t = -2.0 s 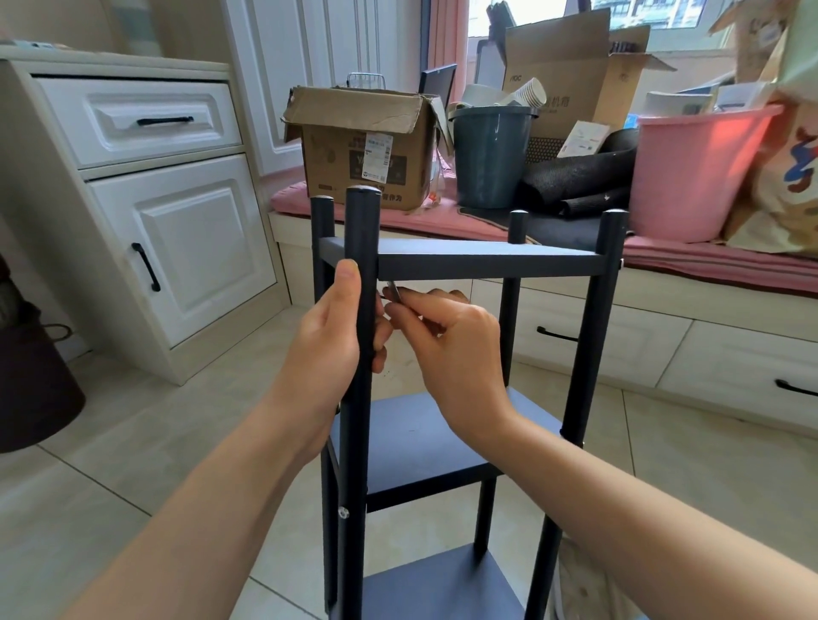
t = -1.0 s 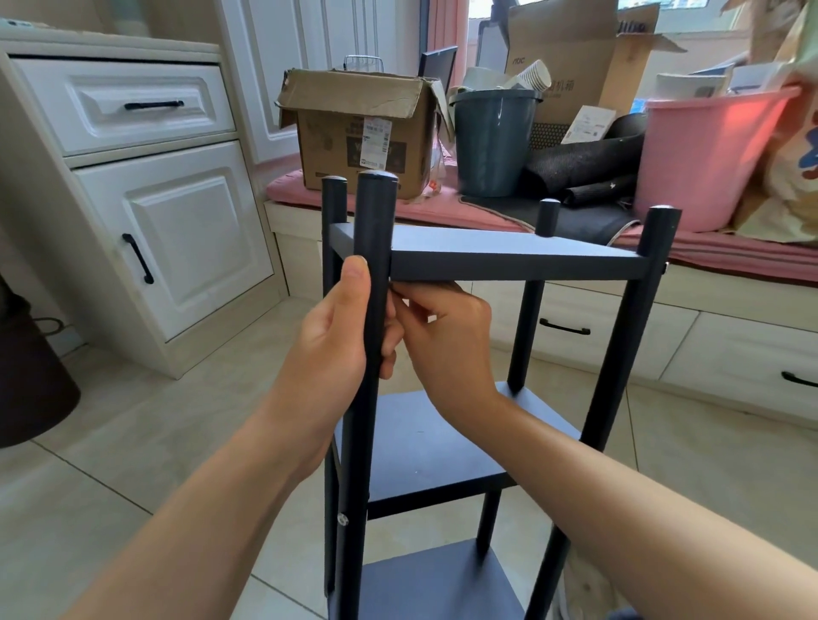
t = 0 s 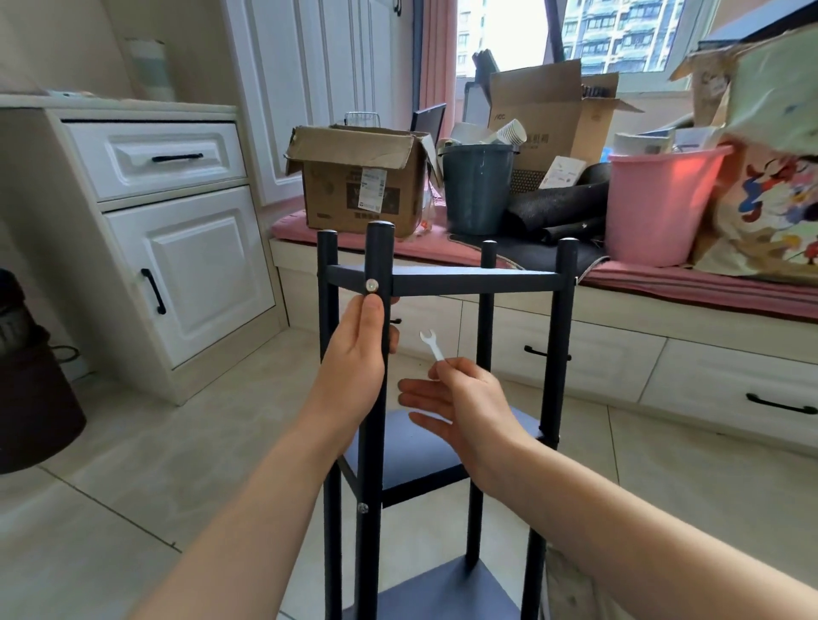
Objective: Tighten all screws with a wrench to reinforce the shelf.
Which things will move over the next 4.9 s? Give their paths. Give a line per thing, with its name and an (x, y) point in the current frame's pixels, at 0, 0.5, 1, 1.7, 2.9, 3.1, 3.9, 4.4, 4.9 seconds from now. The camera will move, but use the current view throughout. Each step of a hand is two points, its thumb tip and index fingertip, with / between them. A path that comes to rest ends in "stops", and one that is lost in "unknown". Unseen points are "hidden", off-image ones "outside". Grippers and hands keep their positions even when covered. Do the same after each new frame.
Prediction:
black three-tier metal shelf: (422, 447) (439, 438) (421, 458) (422, 443) (446, 433) (448, 432) (440, 427) stops
small silver wrench: (436, 350) (432, 362) hidden hidden (509, 285) (447, 317) (416, 314) (417, 299) (415, 300)
left hand: (372, 292)/(399, 328) (413, 297)/(425, 312) (326, 293)/(327, 314) (284, 289)/(334, 342) (375, 273)/(408, 328) (376, 272)/(403, 320) (374, 279)/(395, 298) stops
right hand: (437, 366)/(426, 375) (429, 381)/(405, 382) (449, 380)/(437, 388) (464, 364)/(466, 367) (517, 302)/(501, 310) (456, 332)/(446, 336) (431, 321)/(414, 327) (432, 308)/(418, 305) (426, 310)/(414, 306)

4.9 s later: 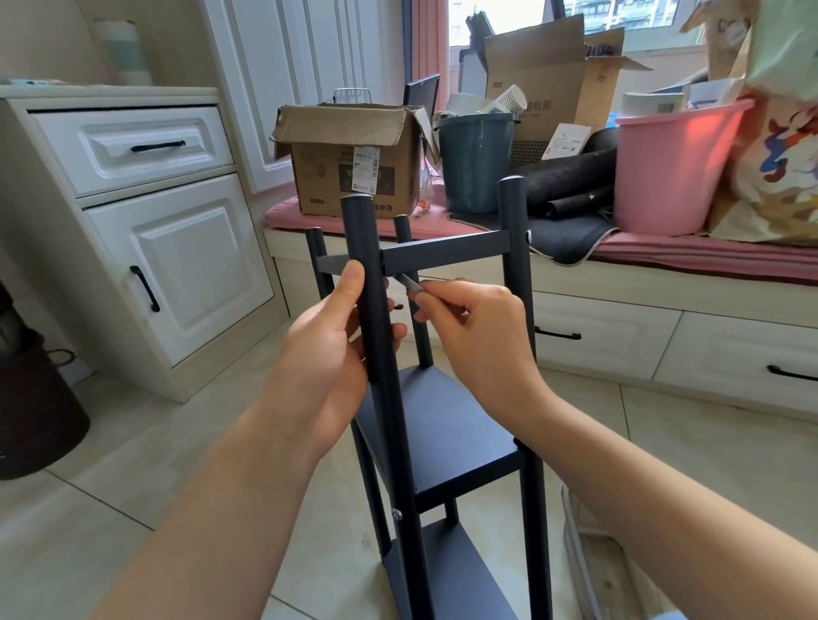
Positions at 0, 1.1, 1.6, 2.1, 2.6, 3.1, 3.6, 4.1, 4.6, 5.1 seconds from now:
small silver wrench: (412, 285) (412, 287) (412, 289) (397, 294) (392, 287) (424, 284) (416, 284) (415, 283) (399, 293) (411, 288)
right hand: (423, 296)/(411, 292) (424, 292)/(412, 297) (423, 295)/(411, 304) (401, 303)/(389, 317) (396, 293)/(388, 301) (439, 289)/(426, 293) (425, 290)/(415, 290) (421, 290)/(407, 286) (402, 303)/(392, 296) (394, 299)/(383, 303)

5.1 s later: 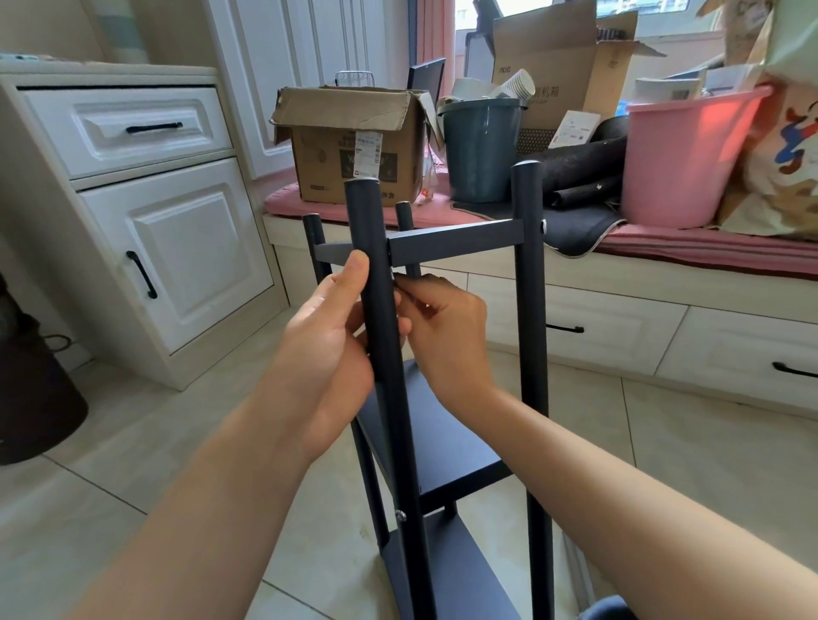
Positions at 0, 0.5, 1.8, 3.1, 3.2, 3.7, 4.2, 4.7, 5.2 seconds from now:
black three-tier metal shelf: (437, 432) (448, 427) (445, 429) (430, 419) (430, 421) (422, 405) (445, 375) (486, 374) (479, 354)
small silver wrench: (414, 277) (428, 273) (400, 283) (451, 393) (451, 396) (451, 378) (485, 391) (500, 428) (490, 396)
left hand: (363, 255)/(394, 264) (369, 253)/(396, 267) (368, 253)/(393, 265) (410, 319)/(390, 295) (420, 350)/(398, 333) (444, 503)/(430, 485) (461, 446)/(453, 429) (490, 431)/(481, 415) (440, 345)/(455, 387)
right hand: (396, 288)/(384, 292) (447, 279)/(427, 285) (405, 293)/(396, 291) (469, 401)/(465, 422) (470, 405)/(466, 425) (468, 386)/(460, 403) (493, 399)/(488, 398) (514, 434)/(509, 451) (497, 408)/(489, 422)

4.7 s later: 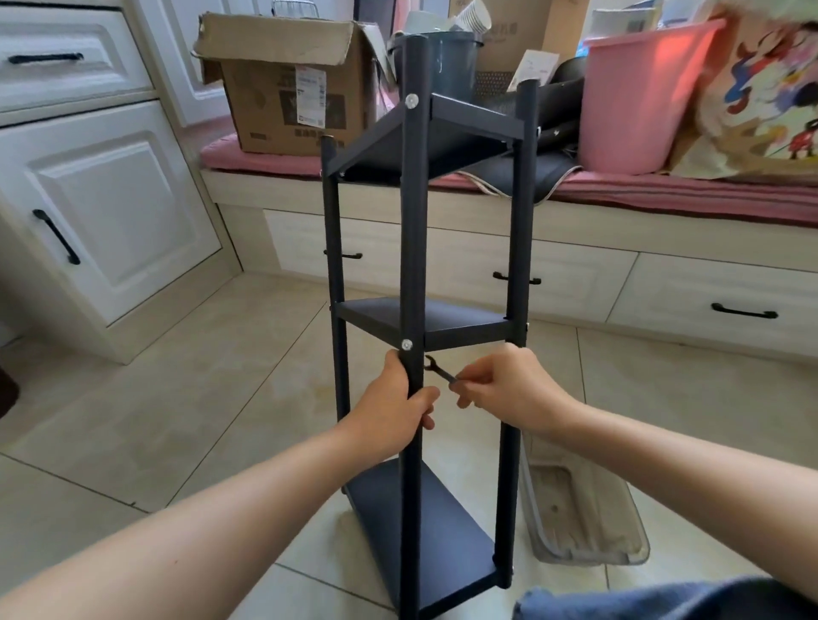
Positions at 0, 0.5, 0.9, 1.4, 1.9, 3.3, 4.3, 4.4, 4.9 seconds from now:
black three-tier metal shelf: (428, 320) (422, 300) (416, 299) (408, 300) (406, 302) (405, 304) (406, 307) stops
small silver wrench: (444, 373) (435, 343) (415, 331) (408, 331) (402, 333) (409, 330) (391, 336) (391, 336) (421, 354)
left hand: (432, 377)/(424, 362) (379, 292)/(399, 336) (383, 297)/(401, 343) (371, 302)/(392, 345) (375, 303)/(393, 352) (375, 305)/(396, 356) (368, 308)/(388, 368) (366, 308)/(385, 365) (356, 316)/(374, 366)
right hand: (458, 379)/(453, 396) (442, 354)/(433, 369) (422, 342)/(408, 348) (414, 342)/(405, 337) (401, 345)/(391, 358) (420, 338)/(407, 338) (395, 343)/(390, 345) (394, 343)/(389, 343) (428, 367)/(425, 377)

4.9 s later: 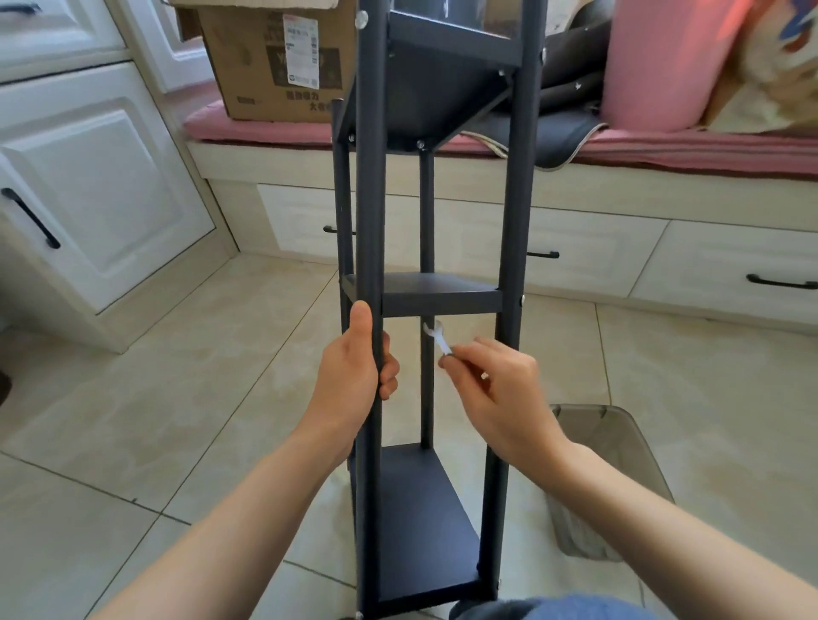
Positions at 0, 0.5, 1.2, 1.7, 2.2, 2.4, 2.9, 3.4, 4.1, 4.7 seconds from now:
black three-tier metal shelf: (419, 293) (414, 301) (408, 294) (403, 307) (382, 308) (361, 310) (365, 300) (370, 300) (366, 301) (331, 302)
small silver wrench: (441, 341) (501, 249) (468, 230) (421, 251) (338, 267) (353, 262) (398, 363) (385, 344) (376, 341) (333, 344)
left hand: (363, 299)/(386, 358) (352, 319)/(359, 370) (344, 308)/(348, 333) (454, 364)/(420, 294) (408, 375)/(380, 325) (380, 367)/(360, 325) (377, 355)/(362, 313) (379, 347)/(361, 318) (365, 352)/(359, 312) (330, 351)/(310, 308)
right hand: (449, 357)/(446, 368) (501, 270)/(489, 287) (466, 250)/(452, 251) (429, 267)/(416, 261) (355, 278)/(343, 274) (369, 282)/(354, 278) (404, 379)/(399, 384) (395, 352)/(384, 350) (381, 346)/(368, 343) (338, 354)/(327, 346)

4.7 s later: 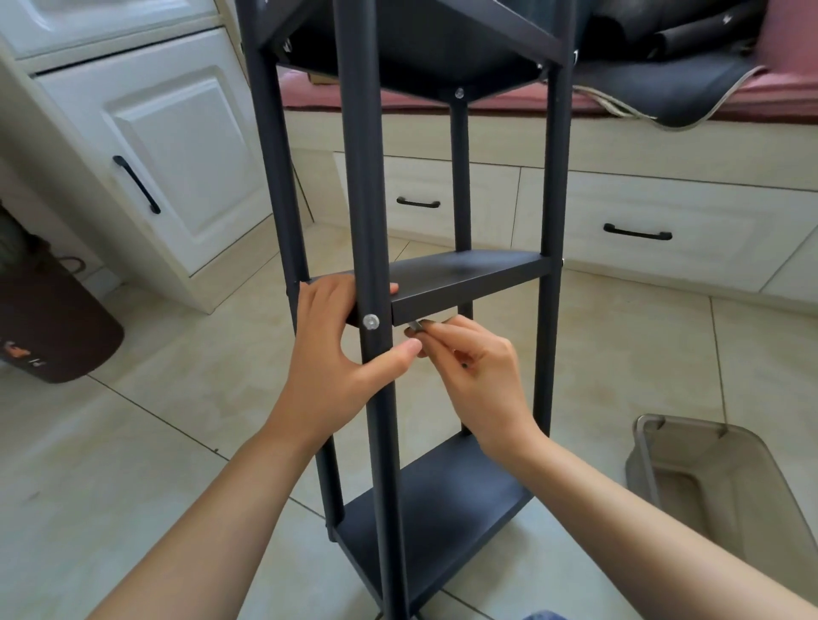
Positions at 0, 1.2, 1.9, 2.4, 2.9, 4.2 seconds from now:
black three-tier metal shelf: (422, 281) (415, 280) (446, 312) (457, 313) stops
small silver wrench: (415, 327) (396, 327) (406, 381) (405, 382) (407, 373) (382, 379)
left hand: (417, 338)/(397, 287) (401, 336)/(391, 283) (397, 390)/(380, 340) (395, 388)/(381, 336) (394, 389)/(381, 334) (390, 394)/(380, 338)
right hand: (421, 339)/(409, 329) (404, 335)/(393, 328) (429, 388)/(418, 382) (424, 391)/(412, 381) (420, 382)/(408, 373) (388, 372)/(376, 364)

